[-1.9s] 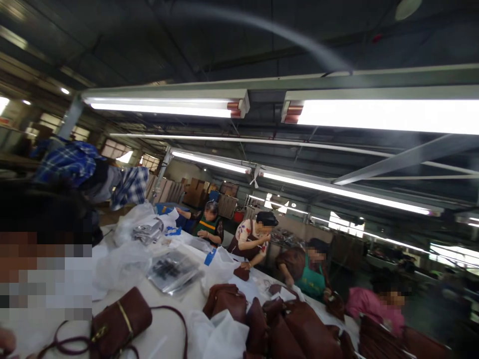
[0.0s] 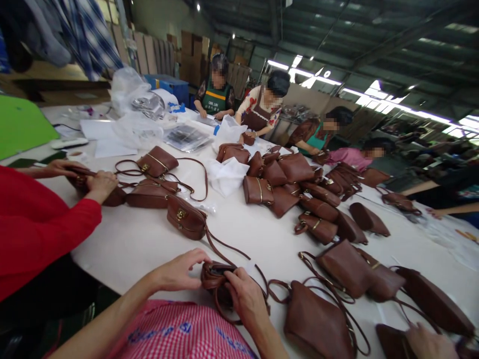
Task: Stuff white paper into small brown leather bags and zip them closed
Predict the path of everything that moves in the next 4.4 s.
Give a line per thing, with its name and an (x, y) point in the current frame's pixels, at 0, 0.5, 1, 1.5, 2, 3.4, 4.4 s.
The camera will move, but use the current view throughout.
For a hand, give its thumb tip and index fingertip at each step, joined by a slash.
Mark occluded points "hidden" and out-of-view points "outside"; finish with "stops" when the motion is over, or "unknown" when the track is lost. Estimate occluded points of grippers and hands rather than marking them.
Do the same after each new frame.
small brown leather bag: (219, 281) (219, 281) (230, 281) (227, 288) (234, 292) (249, 296) (280, 303)
left hand: (198, 289)/(214, 271) (207, 287)/(211, 289) (218, 283)/(215, 285) (217, 283)/(227, 268) (223, 285)/(227, 280) (242, 289)/(243, 290) (248, 299)/(262, 294)
right hand: (231, 283)/(223, 276) (231, 286)/(223, 282) (236, 277)/(232, 277) (240, 274)/(235, 276) (246, 281)/(242, 283) (252, 281)/(247, 282) (250, 291)/(244, 288)

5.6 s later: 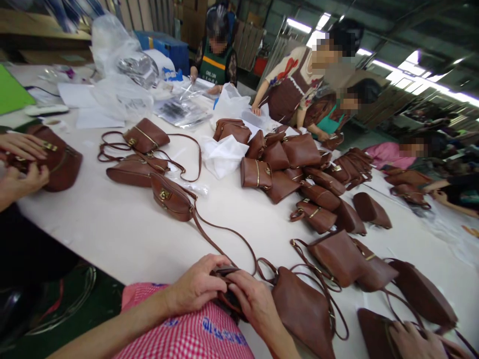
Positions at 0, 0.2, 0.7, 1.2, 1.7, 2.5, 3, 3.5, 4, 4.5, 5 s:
small brown leather bag: (229, 291) (230, 291) (226, 286) (236, 289) (245, 290) (255, 305) (255, 307) (253, 299) (245, 293) (262, 302) (260, 302)
left hand: (220, 290)/(231, 299) (220, 289)/(233, 296) (212, 279)/(218, 276) (222, 283)/(226, 279) (222, 292)/(235, 282) (242, 290)/(254, 292) (262, 290)/(257, 293) (241, 297)/(252, 276) (237, 291)/(239, 291) (237, 278)/(239, 286) (259, 286)/(273, 290)
right hand: (232, 283)/(222, 280) (231, 276)/(223, 274) (234, 287)/(223, 275) (240, 306)/(239, 283) (235, 311)/(227, 301) (276, 294)/(264, 289) (275, 283)/(269, 293) (281, 289)/(274, 297) (266, 314)/(253, 300) (302, 333)/(298, 311) (291, 325)/(284, 316)

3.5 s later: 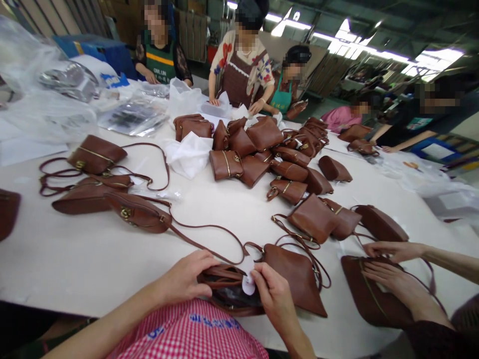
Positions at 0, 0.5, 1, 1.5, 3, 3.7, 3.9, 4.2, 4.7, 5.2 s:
small brown leather bag: (231, 289) (224, 286) (243, 288) (240, 289) (243, 286) (229, 290) (230, 290) (231, 290) (238, 283) (241, 283)
left hand: (219, 291)/(228, 267) (217, 287)/(220, 286) (216, 273)/(221, 280) (238, 274)/(252, 272) (247, 288)/(258, 282) (210, 281)/(221, 278) (217, 285)/(226, 281) (216, 276)/(221, 283) (218, 276)/(224, 279) (223, 274)/(225, 284)
right hand: (255, 270)/(251, 280) (245, 298)/(232, 290) (282, 302)/(275, 284) (270, 299)/(264, 293) (270, 300)/(261, 292) (248, 283)/(240, 274) (248, 288)/(238, 276) (245, 289)/(236, 286) (225, 304)/(223, 300) (225, 302)/(223, 300)

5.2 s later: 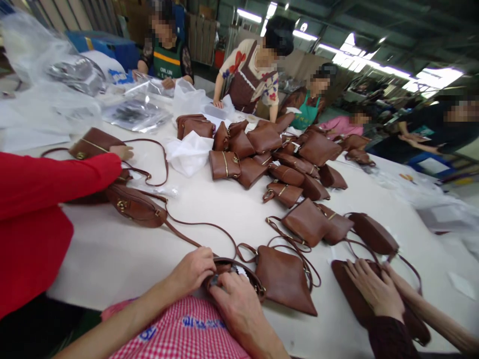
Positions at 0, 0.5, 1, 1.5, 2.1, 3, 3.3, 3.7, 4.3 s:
small brown leather bag: (228, 278) (227, 276) (227, 280) (224, 279) (234, 281) (219, 271) (221, 272) stops
left hand: (212, 269)/(213, 279) (207, 282)/(211, 289) (210, 278)/(209, 287) (210, 275)/(214, 280) (211, 274)/(220, 279) (238, 281)/(247, 283) (239, 282)/(246, 283) (237, 282)/(245, 280) (242, 292)/(250, 292)
right hand: (211, 295)/(210, 293) (213, 282)/(208, 280) (253, 282)/(247, 271) (231, 283)/(229, 285) (263, 299)/(259, 284) (263, 280)/(253, 287) (257, 288)/(247, 287) (250, 296)/(247, 287) (253, 288)/(257, 292)

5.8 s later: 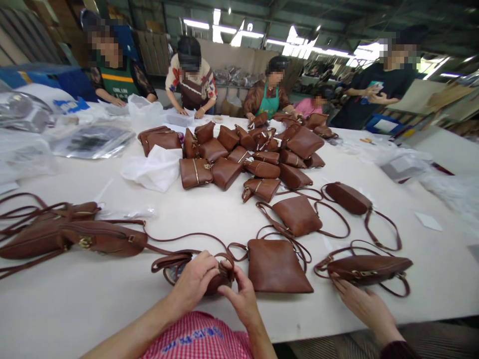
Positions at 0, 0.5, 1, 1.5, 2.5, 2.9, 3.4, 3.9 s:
small brown leather bag: (198, 273) (199, 272) (201, 277) (206, 278) (198, 276) (196, 278) (193, 284) (191, 285)
left hand: (216, 269)/(217, 281) (221, 272)/(225, 278) (215, 266)/(217, 269) (182, 267)/(191, 272) (223, 273)/(220, 273) (228, 272)/(231, 269) (180, 275)/(193, 265) (190, 274)/(191, 264)
right hand: (220, 285)/(224, 262) (218, 283)/(221, 261) (219, 278)/(217, 266) (227, 281)/(226, 265) (227, 283)/(224, 265) (229, 287)/(224, 271) (223, 283)/(217, 270) (215, 283)/(201, 269)

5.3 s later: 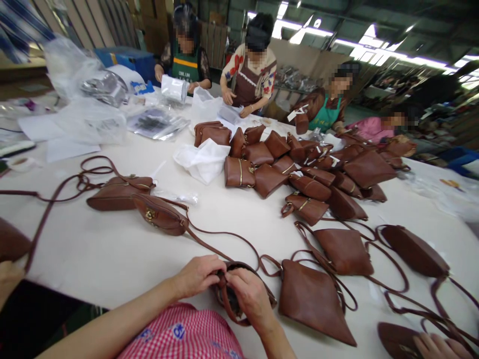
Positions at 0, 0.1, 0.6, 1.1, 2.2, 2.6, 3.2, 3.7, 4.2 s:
small brown leather bag: (237, 289) (237, 290) (235, 294) (236, 296) (237, 293) (234, 296) (234, 292) (247, 297) (250, 296)
left hand: (216, 279)/(223, 275) (215, 281)/(222, 270) (215, 286)/(220, 281) (218, 297)/(232, 279) (220, 287)/(225, 280) (216, 288)/(223, 283) (230, 286)/(227, 281) (230, 281)/(226, 286) (248, 302)/(257, 297)
right hand: (229, 282)/(222, 281) (229, 282)/(226, 286) (228, 284)/(223, 283) (232, 283)/(222, 281) (238, 302)/(235, 292) (228, 284)/(229, 291) (225, 278)/(223, 276) (278, 306)/(274, 277) (268, 310)/(265, 289)

